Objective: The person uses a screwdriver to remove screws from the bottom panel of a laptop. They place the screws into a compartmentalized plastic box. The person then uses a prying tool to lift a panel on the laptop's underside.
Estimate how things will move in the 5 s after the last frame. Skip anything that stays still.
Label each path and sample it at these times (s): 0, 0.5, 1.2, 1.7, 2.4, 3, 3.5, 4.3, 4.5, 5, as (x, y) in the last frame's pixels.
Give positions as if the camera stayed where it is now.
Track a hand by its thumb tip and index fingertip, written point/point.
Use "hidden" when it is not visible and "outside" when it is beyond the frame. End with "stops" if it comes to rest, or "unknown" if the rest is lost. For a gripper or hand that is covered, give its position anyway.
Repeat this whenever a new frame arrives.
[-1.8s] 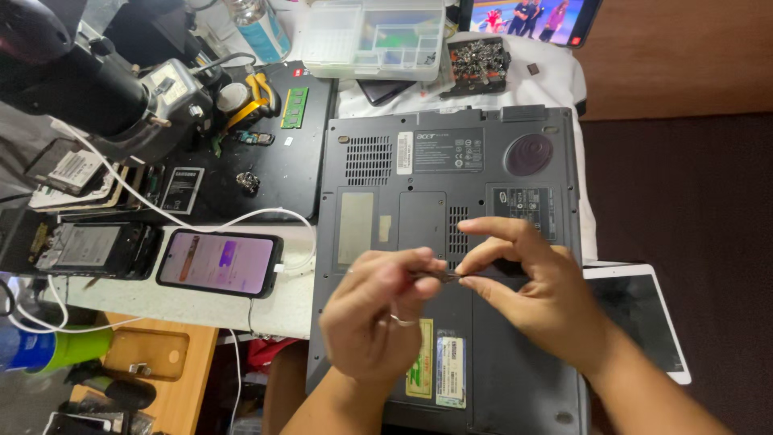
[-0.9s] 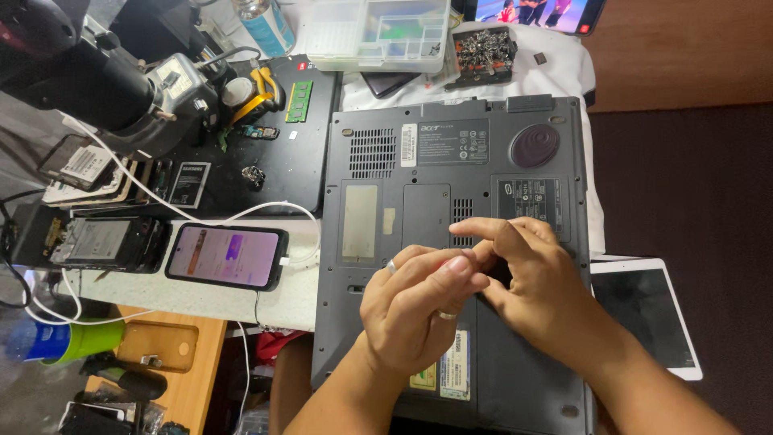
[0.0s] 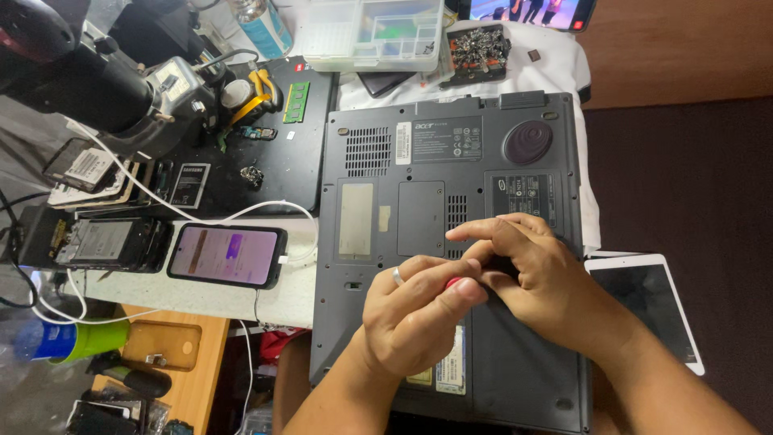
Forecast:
red-capped precision screwdriver: (457, 282) (449, 263) (454, 259) hidden hidden (462, 254) hidden hidden hidden (467, 255)
left hand: (478, 287)/(470, 275) (466, 265)/(453, 252) (484, 260)/(456, 242) (466, 259)/(474, 241) (483, 282)/(483, 258) (482, 279)/(477, 252) (478, 267)/(481, 247) (478, 270)/(477, 246) (468, 270)/(477, 248) (469, 277)/(476, 253)
right hand: (477, 278)/(453, 237) (484, 273)/(460, 236) (491, 268)/(465, 236) (503, 264)/(476, 229) (500, 274)/(473, 244) (481, 282)/(465, 257) (475, 282)/(469, 258) (464, 281)/(480, 179) (477, 288)/(480, 187) (476, 281)/(461, 201)

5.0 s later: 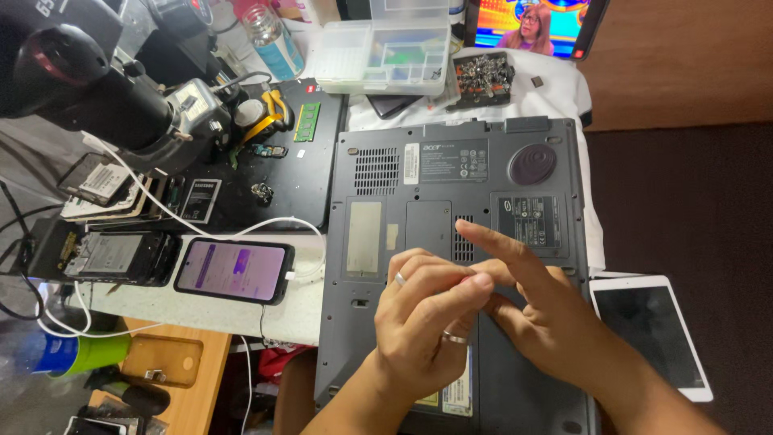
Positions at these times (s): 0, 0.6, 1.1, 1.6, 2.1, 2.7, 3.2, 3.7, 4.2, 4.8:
red-capped precision screwdriver: (471, 279) (468, 284) (473, 289) (466, 297) (451, 266) (427, 245) (422, 245) (421, 243) (401, 244) (544, 253)
left hand: (473, 300)/(481, 277) (459, 319)/(485, 282) (465, 317)/(491, 287) (458, 328)/(475, 303) (489, 287)/(504, 263) (468, 250)/(472, 230) (457, 247)/(462, 236) (461, 248)/(462, 234) (441, 254)/(456, 230) (585, 282)/(615, 257)
right hand: (479, 303)/(465, 227) (472, 298)/(468, 224) (472, 303)/(466, 230) (468, 307)/(463, 217) (623, 244)/(610, 250) (410, 34)/(404, 26) (394, 45)/(399, 48) (389, 38)/(394, 38) (562, 59)/(574, 55) (728, 110)/(738, 94)

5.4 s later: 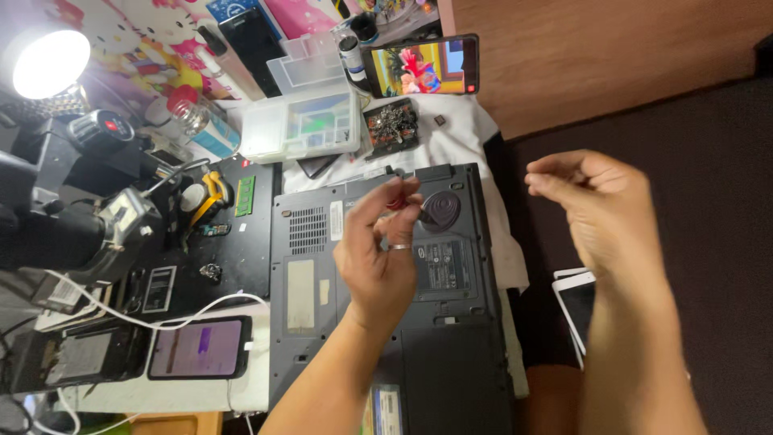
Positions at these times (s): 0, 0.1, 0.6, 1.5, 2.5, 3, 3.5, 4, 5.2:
red-capped precision screwdriver: (402, 202) (402, 195) (426, 175) (468, 108) (452, 216) (478, 227) (498, 225) (499, 227) (501, 233)
left hand: (407, 209)/(391, 186) (407, 203)/(392, 181) (436, 191)/(407, 151) (476, 121)/(448, 81) (478, 221)/(411, 187) (492, 237)/(449, 211) (505, 237)/(481, 216) (509, 234)/(479, 210) (518, 238)/(489, 209)
right hand: (536, 180)/(536, 165) (522, 172)/(523, 159) (490, 155)/(486, 136) (499, 149)/(489, 134) (510, 233)/(500, 204) (514, 235)/(503, 200) (508, 235)/(499, 207) (515, 240)/(498, 209) (530, 237)/(502, 212)

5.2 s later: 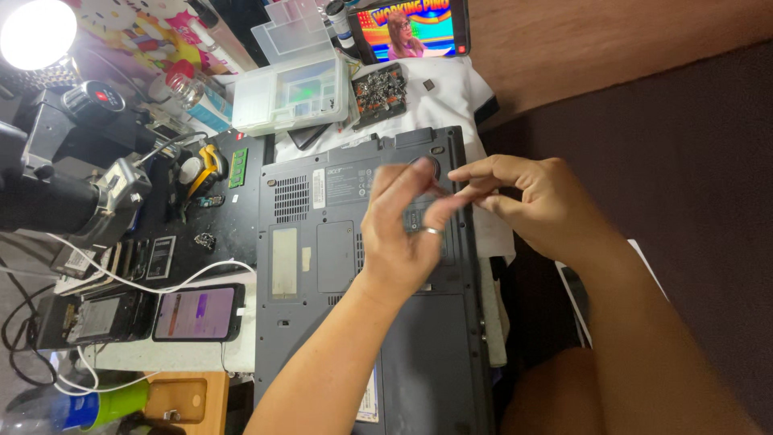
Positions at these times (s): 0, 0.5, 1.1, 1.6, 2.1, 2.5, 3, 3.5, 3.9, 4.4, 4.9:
red-capped precision screwdriver: (436, 188) (433, 185) (441, 179) (430, 186) (429, 192) (429, 190) (439, 180) (440, 190) (430, 187) (421, 186) (418, 186)
left hand: (458, 196)/(419, 161) (440, 192)/(425, 159) (440, 193)/(425, 155) (452, 192)/(416, 155) (449, 200)/(427, 165) (455, 199)/(418, 161) (443, 191)/(419, 153) (463, 216)/(436, 174) (453, 196)/(421, 156) (446, 189)/(414, 150) (446, 187)/(409, 148)
right hand: (485, 202)/(457, 176) (479, 199)/(454, 175) (484, 180)/(471, 164) (481, 180)/(467, 166) (484, 180)/(472, 166) (481, 179)/(467, 167) (481, 180)/(468, 168) (475, 185)/(463, 172) (476, 188)/(463, 172) stops

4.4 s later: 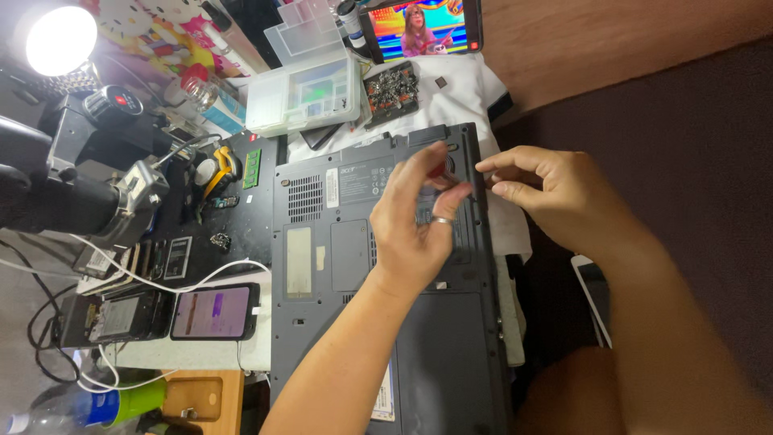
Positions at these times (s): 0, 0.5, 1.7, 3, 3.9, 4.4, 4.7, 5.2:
red-capped precision screwdriver: (441, 180) (438, 180) (446, 180) (333, 175) (333, 153) stops
left hand: (466, 183)/(435, 143) (466, 181)/(429, 141) (455, 185)/(440, 146) (351, 171)/(309, 143) (347, 160)/(340, 136) (352, 165)/(338, 139) (355, 170)/(344, 141) (349, 167)/(339, 141)
right hand: (495, 184)/(484, 168) (497, 185)/(485, 169) (491, 180)/(478, 166) (453, 207)/(449, 176) (300, 88)/(301, 87) (310, 98)/(309, 97) (311, 102)/(315, 98) (298, 76)/(301, 68)

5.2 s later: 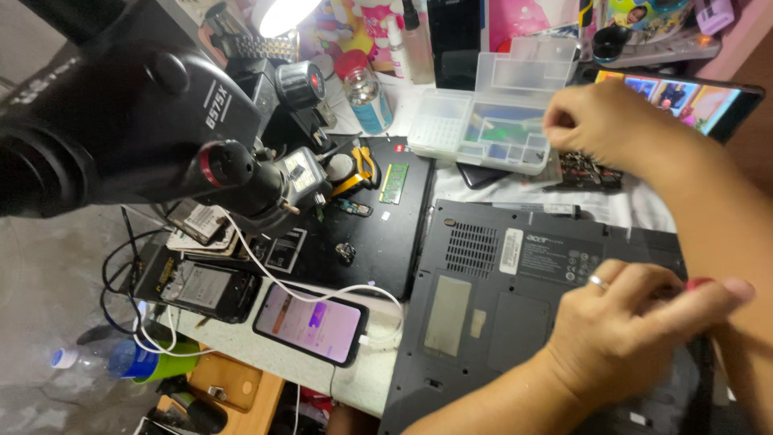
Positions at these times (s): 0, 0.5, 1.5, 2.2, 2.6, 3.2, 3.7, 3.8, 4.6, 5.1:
red-capped precision screwdriver: (682, 289) (709, 327) (770, 415) (756, 408) (772, 416) outside outside outside outside outside
left hand: (676, 306)/(730, 297) (670, 308)/(704, 279) outside/(733, 361) outside/(725, 355) outside/(754, 378) outside outside outside outside outside
right hand: (548, 135)/(549, 125) outside outside outside outside outside outside outside outside outside

